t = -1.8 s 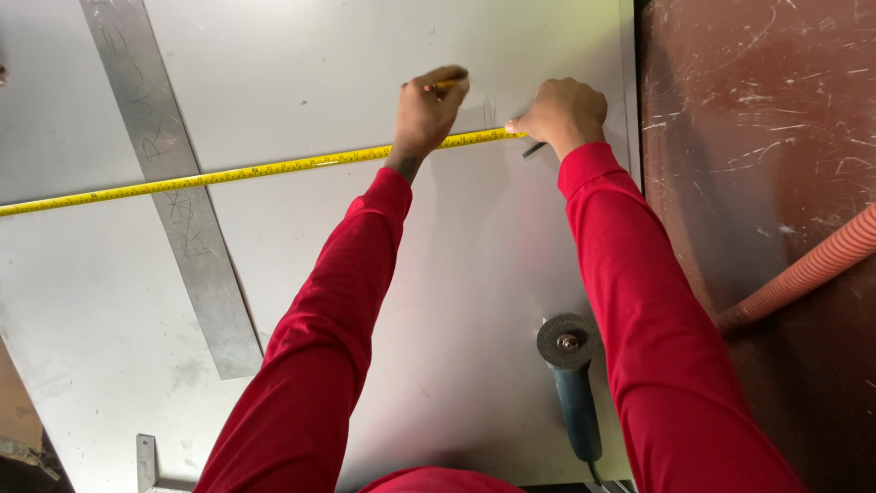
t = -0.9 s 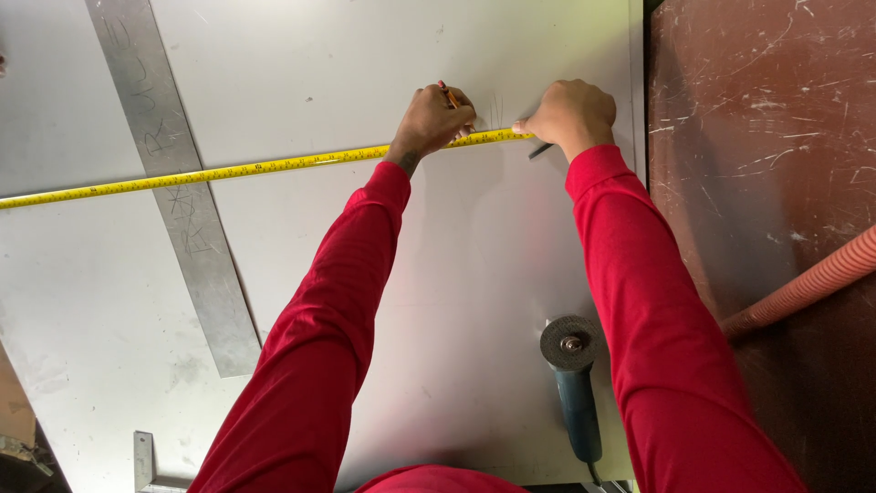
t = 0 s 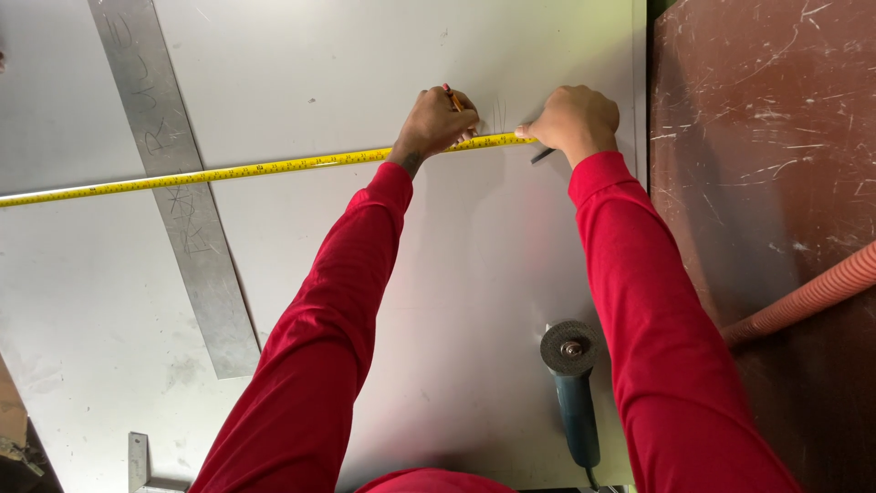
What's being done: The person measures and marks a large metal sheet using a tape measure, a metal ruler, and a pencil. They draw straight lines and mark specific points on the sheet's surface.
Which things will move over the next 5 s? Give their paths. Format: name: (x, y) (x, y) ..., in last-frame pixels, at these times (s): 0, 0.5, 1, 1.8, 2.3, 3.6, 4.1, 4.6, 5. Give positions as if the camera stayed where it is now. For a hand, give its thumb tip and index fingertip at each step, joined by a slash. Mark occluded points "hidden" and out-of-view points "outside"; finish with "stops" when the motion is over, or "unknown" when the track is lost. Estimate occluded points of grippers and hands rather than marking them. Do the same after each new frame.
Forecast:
yellow and black tape measure: (543, 136) (543, 136) (543, 136) (539, 135) (538, 129) (53, 211) (40, 222) (68, 212) (63, 214)
orange pencil: (456, 101) (446, 105) (446, 105) (361, 200) (168, 300) (78, 311) outside outside outside
left hand: (463, 122)/(473, 134) (459, 126)/(467, 135) (455, 127)/(465, 137) (370, 186)/(371, 171) (180, 293)/(163, 277) (88, 312)/(71, 296) outside outside outside
right hand: (514, 132)/(554, 139) (515, 133)/(553, 140) (515, 133)/(552, 140) (512, 129)/(555, 139) (516, 127)/(555, 126) (48, 206)/(62, 217) (50, 205)/(78, 217) (61, 205)/(76, 216) (60, 210)/(71, 218)

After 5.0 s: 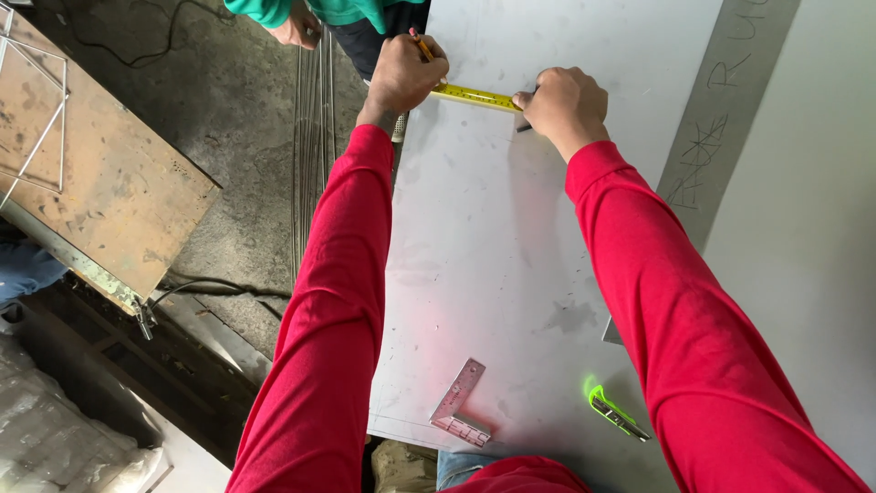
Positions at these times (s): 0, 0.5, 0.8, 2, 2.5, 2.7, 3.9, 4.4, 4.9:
yellow and black tape measure: (531, 104) (532, 104) (532, 104) (534, 102) (533, 102) (534, 103) (669, 268) (725, 336) (740, 359)
orange pencil: (424, 49) (428, 47) (432, 47) (395, 47) (396, 49) (397, 48) hidden hidden hidden
left hand: (430, 66)/(435, 80) (432, 68)/(434, 78) (438, 69)/(441, 79) (409, 60)/(412, 69) (405, 63)/(412, 71) (408, 62)/(419, 71) unknown
right hand: (519, 97)/(550, 113) (519, 98)/(551, 112) (519, 97)/(549, 114) (522, 97)/(549, 113) (520, 97)/(548, 115) (522, 97)/(549, 114) (658, 253)/(681, 256) (711, 326)/(729, 327) (723, 345)/(748, 344)

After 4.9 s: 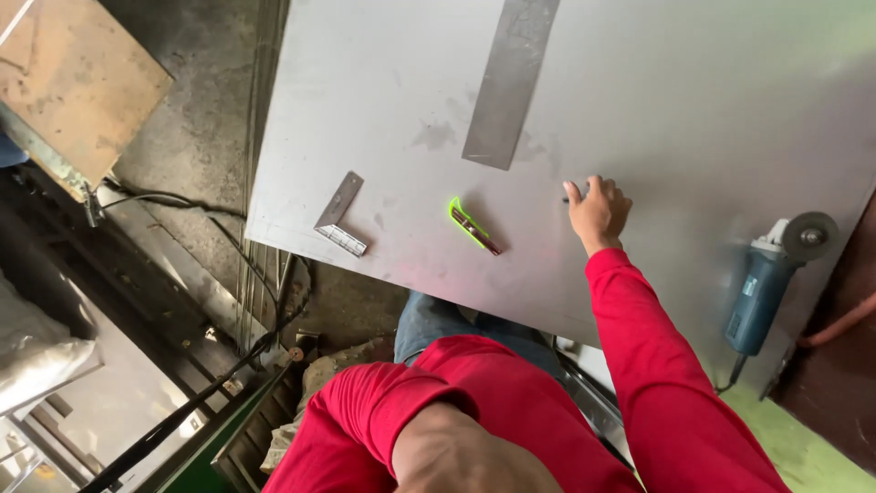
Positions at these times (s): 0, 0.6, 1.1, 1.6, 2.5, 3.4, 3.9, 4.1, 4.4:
yellow and black tape measure: (583, 199) (597, 226) stops
orange pencil: hidden hidden (351, 302) (382, 264) (442, 191) (349, 209) (302, 182) (284, 211) (271, 225)
long metal ruler: (509, 82) (509, 82) (509, 82) (509, 82) (509, 82) (493, 42) (349, 83) (329, 97) (295, 111)
small metal try square: (337, 220) (337, 220) (337, 220) (342, 208) (455, 224) (447, 226) stops
green utility knife: (474, 229) (474, 229) (474, 229) (474, 229) (532, 219) (543, 222) stops
right hand: (569, 186)/(590, 186) (473, 324)/(477, 319) (478, 292)/(535, 258) (491, 289)/(544, 254) (494, 193)/(519, 169) (469, 117)/(506, 120) (325, 194)/(340, 189) (312, 219)/(321, 217) (301, 230)/(307, 232)

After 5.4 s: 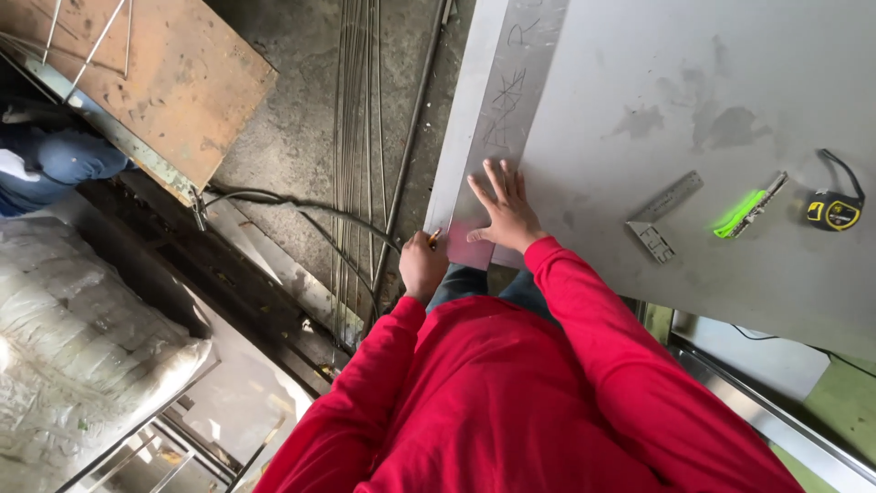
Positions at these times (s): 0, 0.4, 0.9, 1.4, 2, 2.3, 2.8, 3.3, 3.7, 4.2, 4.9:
orange pencil: (434, 238) (432, 255) (433, 253) (431, 254) (432, 254) (432, 255) (430, 253) (429, 253) (431, 252) (427, 244) (481, 47)
long metal ruler: (504, 130) (501, 145) (500, 143) (500, 131) (506, 112) (503, 119) (496, 147) (495, 149) (498, 134) (509, 104) (512, 92)
left hand: (440, 241)/(432, 246) (444, 258)/(445, 261) (441, 256)/(443, 263) (442, 257)/(443, 263) (442, 257)/(442, 264) (441, 258)/(441, 266) (442, 257)/(442, 264) (441, 257)/(443, 266) (441, 257)/(442, 264) (437, 237)/(433, 245) (512, 36)/(529, 33)
right hand: (466, 244)/(470, 180) (464, 246)/(469, 180) (464, 247)/(467, 181) (464, 245)/(467, 181) (451, 224)/(459, 172) stops

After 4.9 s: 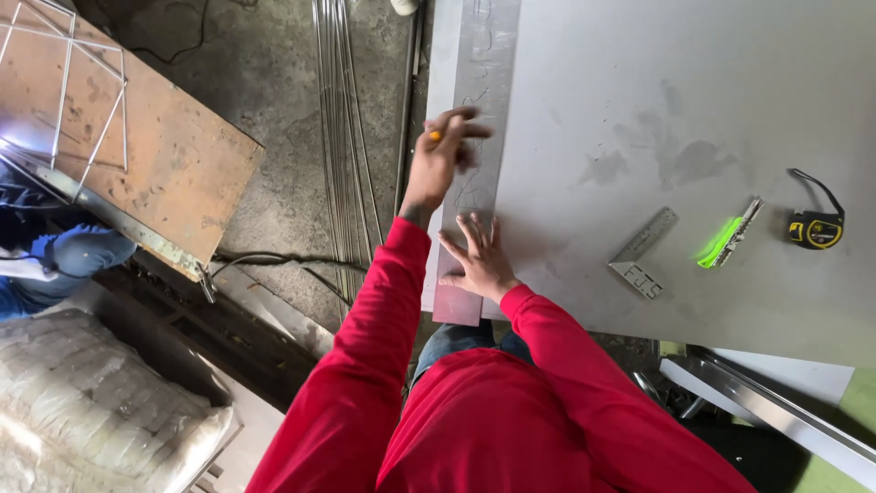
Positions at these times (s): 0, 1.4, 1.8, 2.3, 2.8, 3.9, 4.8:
orange pencil: (435, 136) (417, 314) stops
long metal ruler: (476, 159) (471, 183) (472, 179) (473, 178) (473, 180) (473, 185) (472, 204)
left hand: (462, 124)/(479, 116) (440, 312)/(441, 318) stops

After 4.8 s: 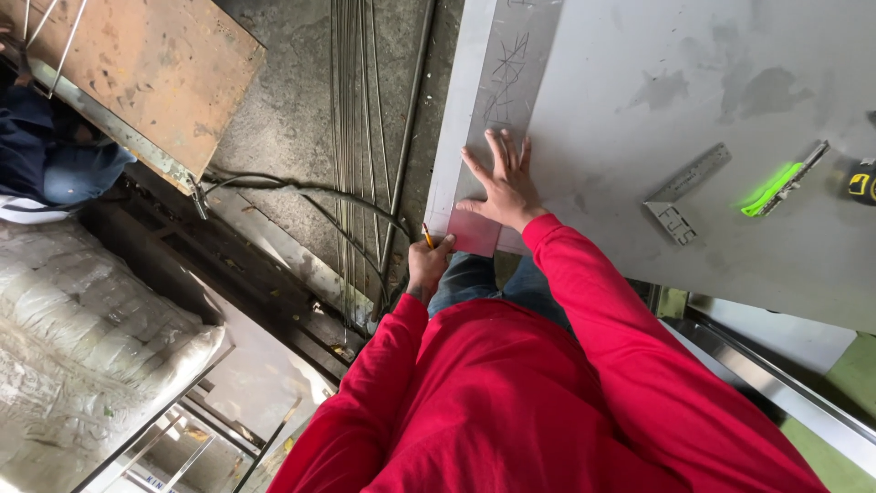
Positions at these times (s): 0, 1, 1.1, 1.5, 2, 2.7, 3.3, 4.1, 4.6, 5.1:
orange pencil: (428, 237) (430, 237) (430, 236) (417, 184) outside hidden hidden hidden hidden hidden
long metal ruler: (501, 125) (503, 121) (506, 109) (514, 74) (514, 74) (514, 74) (506, 119) (502, 108) (491, 106) (486, 109)
left hand: (453, 239)/(454, 248) (454, 236)/(452, 248) (448, 235)/(445, 249) (437, 175)/(434, 178) outside outside (432, 290)/(436, 282) (442, 241)/(444, 244) (434, 240)/(437, 247) (430, 236)/(433, 242)
right hand: (456, 207)/(462, 149) (455, 208)/(463, 149) (458, 211)/(463, 148) (469, 219)/(478, 141) (470, 218)/(480, 139) (467, 218)/(477, 140) (467, 218)/(481, 141) (452, 218)/(464, 147) (445, 215)/(454, 146) (443, 209)/(450, 141)

